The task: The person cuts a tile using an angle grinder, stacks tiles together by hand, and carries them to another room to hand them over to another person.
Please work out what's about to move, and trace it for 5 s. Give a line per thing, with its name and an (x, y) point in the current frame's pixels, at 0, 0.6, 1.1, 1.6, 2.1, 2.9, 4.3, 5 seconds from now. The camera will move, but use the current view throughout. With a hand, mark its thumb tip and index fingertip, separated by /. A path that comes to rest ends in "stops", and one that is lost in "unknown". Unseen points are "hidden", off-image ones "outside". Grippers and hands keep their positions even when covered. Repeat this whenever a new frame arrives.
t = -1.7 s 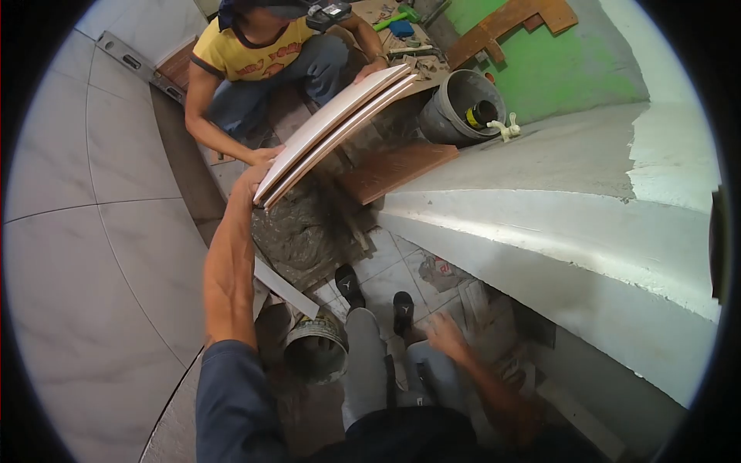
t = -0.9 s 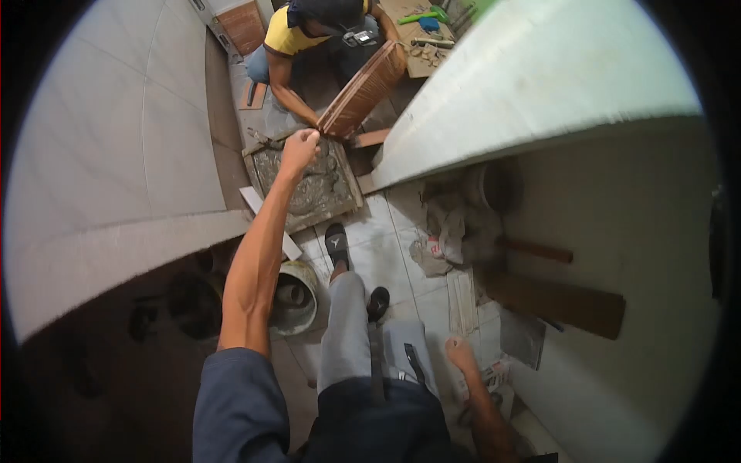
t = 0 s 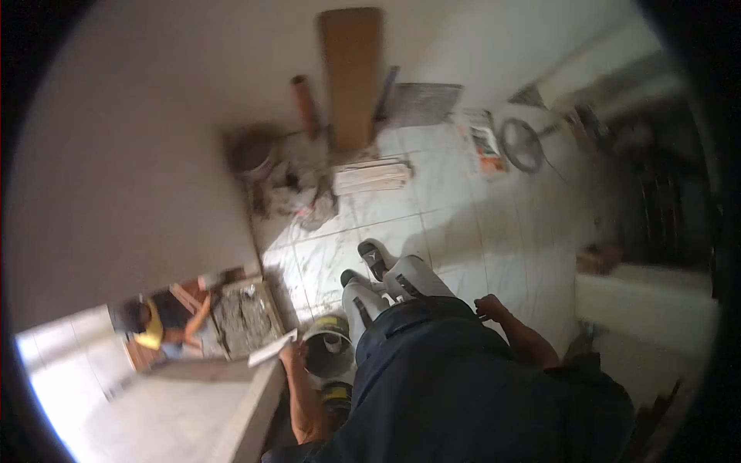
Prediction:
left hand: (288, 337)/(292, 335) (383, 245)/(380, 246) (493, 189)/(485, 194) (591, 170)/(586, 172) (615, 153)/(611, 154) (609, 84)/(607, 85) outside outside
right hand: (473, 306)/(475, 312) (513, 323)/(509, 327) (566, 278)/(560, 280) (579, 284)/(573, 287) (632, 225)/(628, 227) (618, 147)/(616, 151) (549, 25)/(550, 28) outside

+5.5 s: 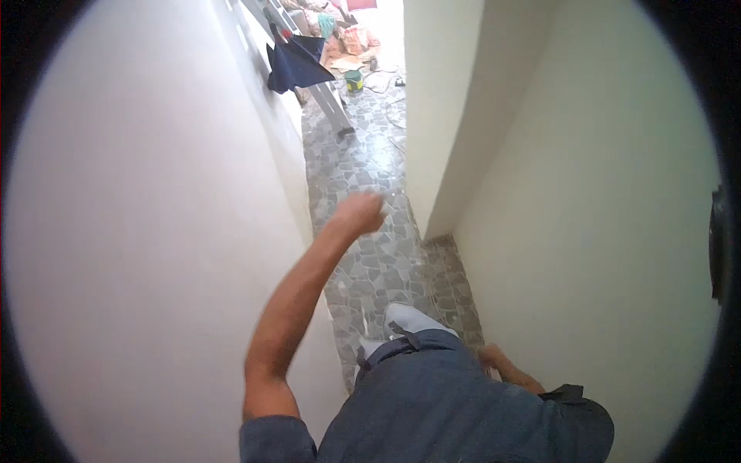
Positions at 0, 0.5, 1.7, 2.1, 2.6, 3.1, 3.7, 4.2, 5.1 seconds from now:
left hand: (381, 217)/(374, 208) (304, 190)/(306, 198) (366, 43)/(368, 48) (361, 35)/(362, 39) (338, 55)/(338, 58) (340, 47)/(341, 49) (337, 42)/(338, 44) (339, 39)/(340, 42) (365, 33)/(364, 37)
right hand: (474, 351)/(474, 356) (433, 211)/(431, 219) (406, 94)/(404, 96) (399, 82)/(397, 84) (406, 55)/(406, 57) (398, 46)/(400, 48) (395, 41)/(397, 44) (398, 35)/(400, 38) (356, 36)/(353, 37)

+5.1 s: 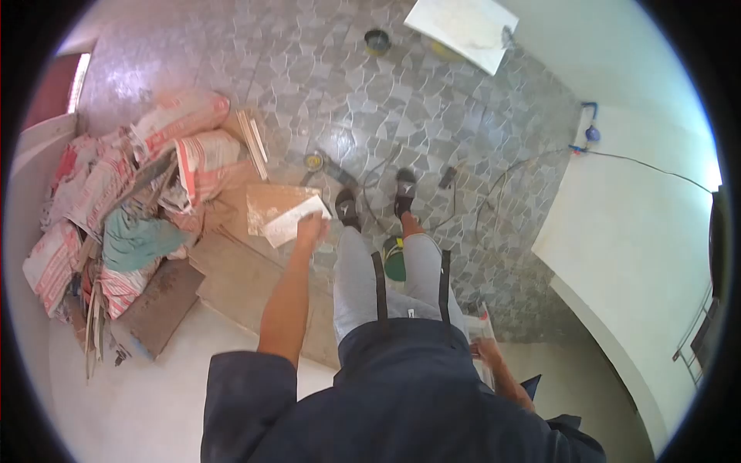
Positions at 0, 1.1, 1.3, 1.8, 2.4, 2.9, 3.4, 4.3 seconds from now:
angle grinder: (333, 171) (335, 169) (348, 156) (508, 111) (628, 120) (669, 133) (637, 150) (570, 154)
left hand: (319, 211)/(323, 215) (343, 165)/(342, 168) (359, 156)/(357, 159) (499, 144)/(490, 137) (608, 135)/(600, 130) (650, 134)/(642, 128) (621, 153)/(616, 151) (552, 153)/(555, 150)
right hand: (474, 338)/(469, 341) (436, 332)/(432, 334) (449, 325)/(441, 328) (504, 265)/(492, 263) (408, 312)/(403, 309) (425, 305)/(415, 302) (565, 261)/(557, 256) (508, 215)/(502, 208)

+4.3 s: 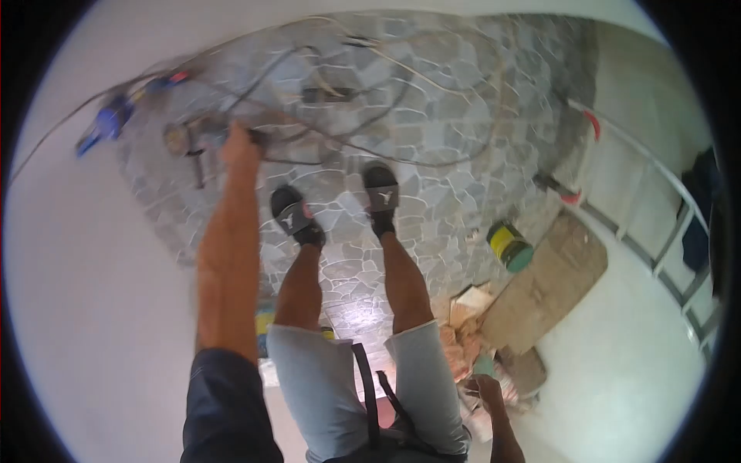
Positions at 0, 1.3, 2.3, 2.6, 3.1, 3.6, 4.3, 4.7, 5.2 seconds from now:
angle grinder: (213, 134) (247, 127) stops
left hand: (250, 138)/(238, 131) (263, 204)/(257, 196) (532, 380)/(516, 368) (516, 382)/(499, 366) (676, 306)/(674, 285) (651, 322)/(646, 297) (656, 304)/(645, 299) (564, 369)/(554, 360) (553, 404)/(538, 394)
right hand: (478, 375)/(471, 377) (448, 392)/(440, 392) (495, 404)/(487, 396) (475, 391)/(464, 386) (436, 410)/(426, 409) (464, 393)/(456, 391) (506, 405)/(496, 399) (478, 414)/(470, 411) (497, 396)/(487, 391)

